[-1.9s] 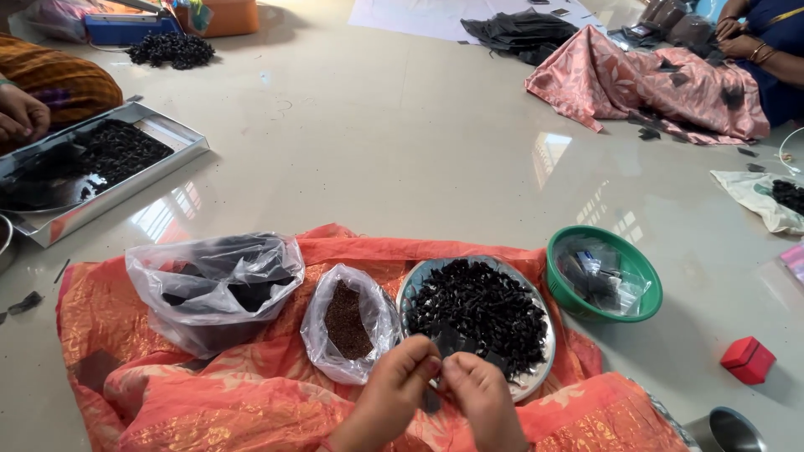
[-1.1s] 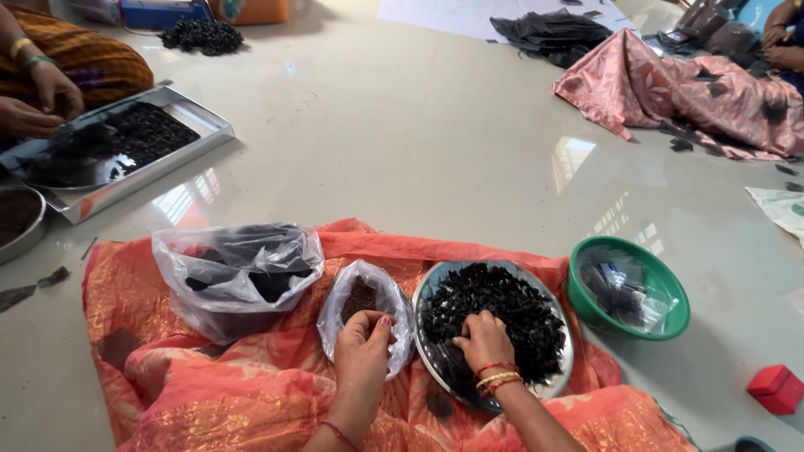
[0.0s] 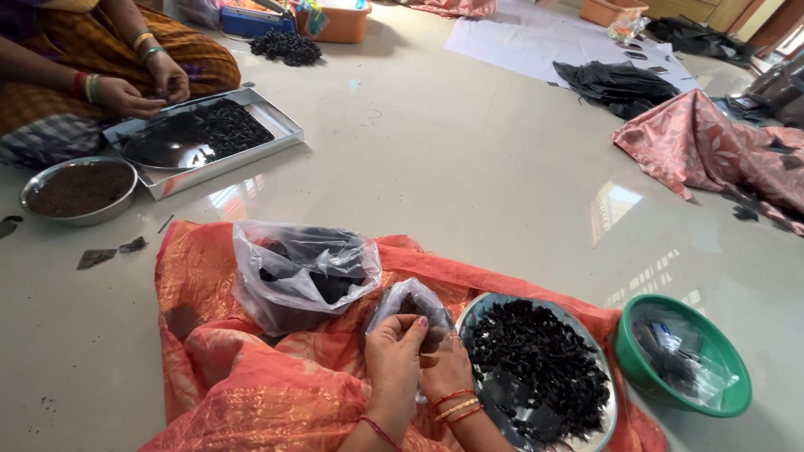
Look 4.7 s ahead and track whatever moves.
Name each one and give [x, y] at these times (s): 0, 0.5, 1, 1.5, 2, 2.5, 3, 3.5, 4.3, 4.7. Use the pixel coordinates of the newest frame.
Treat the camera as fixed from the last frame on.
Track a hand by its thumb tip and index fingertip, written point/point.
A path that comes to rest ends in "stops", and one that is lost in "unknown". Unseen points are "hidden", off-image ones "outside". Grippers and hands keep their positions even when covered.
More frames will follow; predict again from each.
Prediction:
small black fabric piece: [430, 335] [445, 343] [464, 356] [474, 359] [476, 371] [488, 364] [492, 361] [482, 356] [485, 380] [488, 374]
left hand: [422, 319]/[428, 322] [438, 328]/[443, 332] [459, 345]/[463, 350] [464, 351]/[468, 353] [470, 358]/[472, 364] [482, 370]/[483, 370] [487, 376]/[492, 362] [483, 366]/[482, 364] [481, 379]/[481, 392] [484, 384]/[487, 387]
right hand: [418, 349]/[420, 343] [477, 322]/[479, 322] [472, 365]/[470, 358] [501, 376]/[500, 359] [488, 383]/[488, 371] [490, 375]/[491, 362] [503, 362]/[498, 357] [493, 363]/[493, 358] [486, 387]/[492, 384] [495, 374]/[494, 371]

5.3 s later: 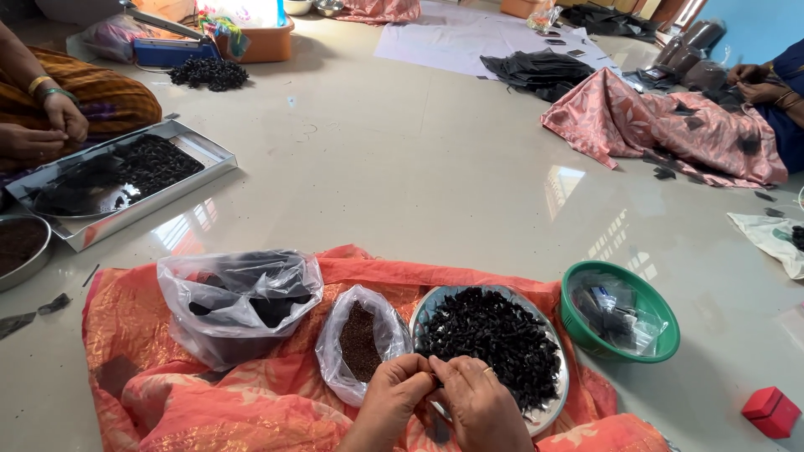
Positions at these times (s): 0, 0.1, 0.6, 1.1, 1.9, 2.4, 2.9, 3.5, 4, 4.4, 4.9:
small black fabric piece: [431, 368] [432, 370] [447, 371] [455, 371] [446, 379] [443, 380] hidden hidden hidden hidden hidden
small black fabric piece: hidden hidden hidden hidden hidden hidden [463, 374] [428, 347] [365, 339] [369, 341] [370, 344]
left hand: [431, 375]/[437, 382] [431, 379]/[438, 384] [440, 379]/[441, 386] [445, 377]/[446, 394] [444, 379]/[439, 389] [441, 380]/[439, 386] [396, 346]/[399, 354] [407, 345]/[407, 354] [350, 327]/[353, 330] [353, 329]/[363, 326] [364, 334]/[372, 334]
right hand: [444, 394]/[434, 357] [444, 391]/[438, 357] [454, 378]/[454, 396] [444, 384]/[459, 400] [451, 383]/[451, 409] [451, 382]/[449, 404] [469, 356]/[475, 351] [448, 333]/[446, 335] [378, 358]/[384, 346] [398, 333]/[390, 328] [366, 341]/[370, 337]

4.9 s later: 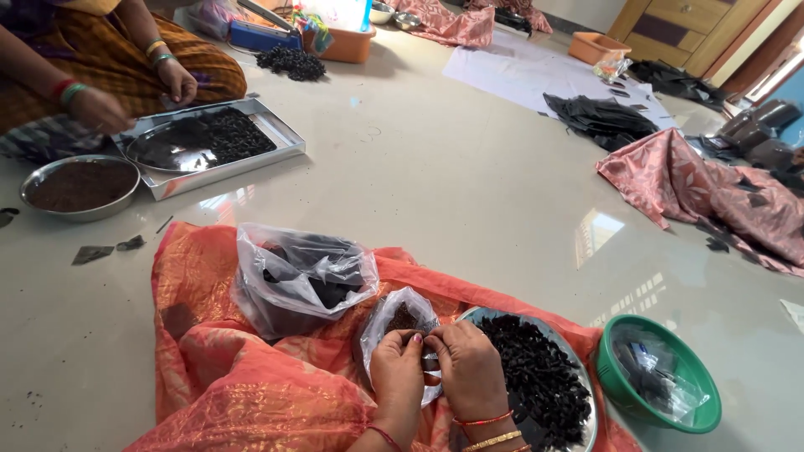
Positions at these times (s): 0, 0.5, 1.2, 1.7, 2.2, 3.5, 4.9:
small black fabric piece: [427, 344] [420, 342] [437, 342] [440, 350] [450, 345] [457, 345] [495, 409]
left hand: [418, 334]/[425, 335] [408, 327]/[416, 328] [420, 335]/[428, 336] [427, 340]/[434, 345] [438, 343]/[450, 343] [455, 346]/[460, 353] [495, 409]/[492, 425]
right hand: [430, 340]/[434, 337] [456, 320]/[461, 319] [448, 347]/[451, 349] [450, 343]/[453, 340] [463, 333]/[468, 343] [467, 348]/[470, 336] [495, 420]/[496, 414]

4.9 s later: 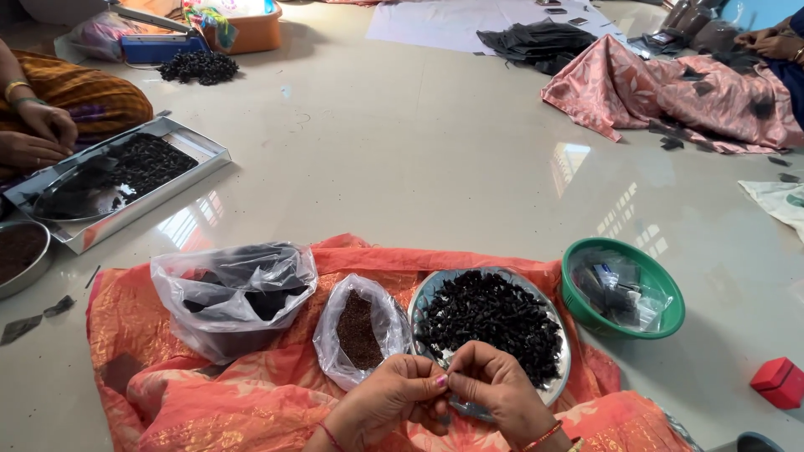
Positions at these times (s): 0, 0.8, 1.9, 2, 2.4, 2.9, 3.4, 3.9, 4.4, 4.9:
small black fabric piece: [446, 375] [456, 362] [453, 362] [452, 361] [446, 368] [441, 364] [447, 363] hidden hidden hidden
small black fabric piece: hidden hidden hidden hidden hidden hidden hidden hidden [501, 348] [422, 341]
left hand: [444, 376]/[445, 391] [448, 365]/[438, 378] [449, 367]/[445, 377] [444, 364]/[446, 381] [441, 368]/[437, 370] [435, 361]/[434, 365] [443, 363]/[441, 373] [423, 343]/[422, 346] [400, 328]/[403, 334] [411, 331]/[416, 334]
right hand: [448, 387]/[449, 380] [458, 387]/[458, 372] [458, 372]/[459, 389] [455, 372]/[458, 385] [452, 376]/[456, 393] [447, 370]/[442, 384] [449, 373]/[454, 379] [475, 329]/[469, 336] [500, 332]/[507, 328] [429, 331]/[426, 331]

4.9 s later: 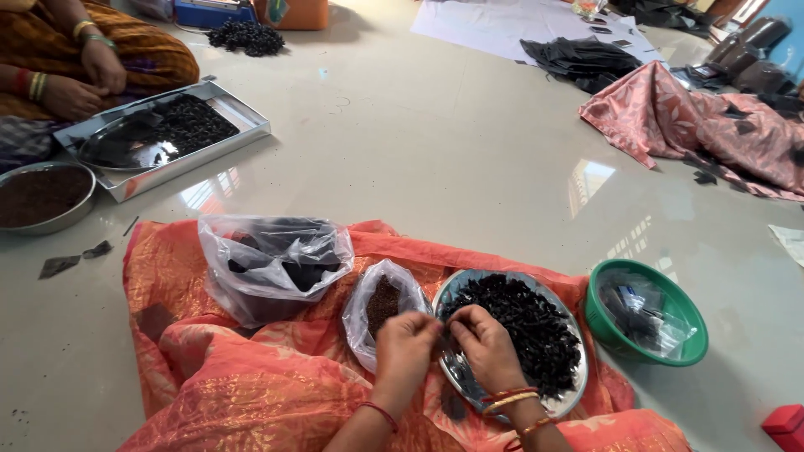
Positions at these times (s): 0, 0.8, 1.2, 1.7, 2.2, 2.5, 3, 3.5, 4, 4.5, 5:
small black fabric piece: [446, 334] [410, 319] [417, 323] [428, 325] [444, 335] [445, 330] [450, 329] [454, 339] [456, 339] [451, 334] [459, 344]
left hand: [437, 322]/[442, 326] [398, 305]/[406, 306] [410, 312]/[420, 315] [411, 313]/[420, 315] [440, 331]/[447, 335] [442, 325]/[443, 328] [444, 330]/[448, 327] [449, 336]/[454, 347] [450, 337]/[454, 349] [444, 329]/[450, 343] [458, 339]/[446, 352]
right hand: [454, 326]/[450, 325] [432, 291]/[438, 289] [418, 320]/[417, 315] [455, 324]/[442, 312] [452, 337]/[451, 331] [450, 334]/[445, 322] [456, 335]/[455, 330] [458, 343]/[458, 338] [462, 344]/[458, 338] [461, 332]/[457, 324] [469, 360]/[463, 336]

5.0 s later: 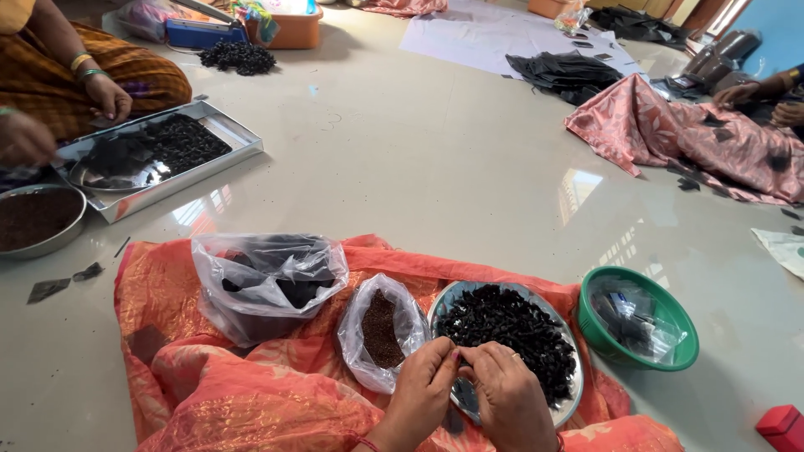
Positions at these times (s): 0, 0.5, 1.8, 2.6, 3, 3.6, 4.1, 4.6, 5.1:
small black fabric piece: [459, 357] [474, 368] [468, 366] [472, 369] [461, 364] hidden hidden hidden hidden
small black fabric piece: hidden hidden hidden hidden hidden hidden [476, 377] [444, 347] [391, 331]
left hand: [457, 351]/[446, 365] [472, 361]/[462, 369] [468, 362]/[463, 373] [471, 371]/[466, 373] [455, 365]/[455, 381] [432, 349]/[431, 346] [435, 350]/[436, 356] [438, 349]/[434, 344] [377, 316]/[383, 314]
right hand: [469, 373]/[462, 348] [482, 371]/[494, 392] [474, 369]/[474, 386] [478, 374]/[475, 390] [470, 368]/[472, 381] [494, 350]/[497, 355] [476, 371]/[483, 366] [447, 359]/[449, 332] [389, 348]/[388, 341]

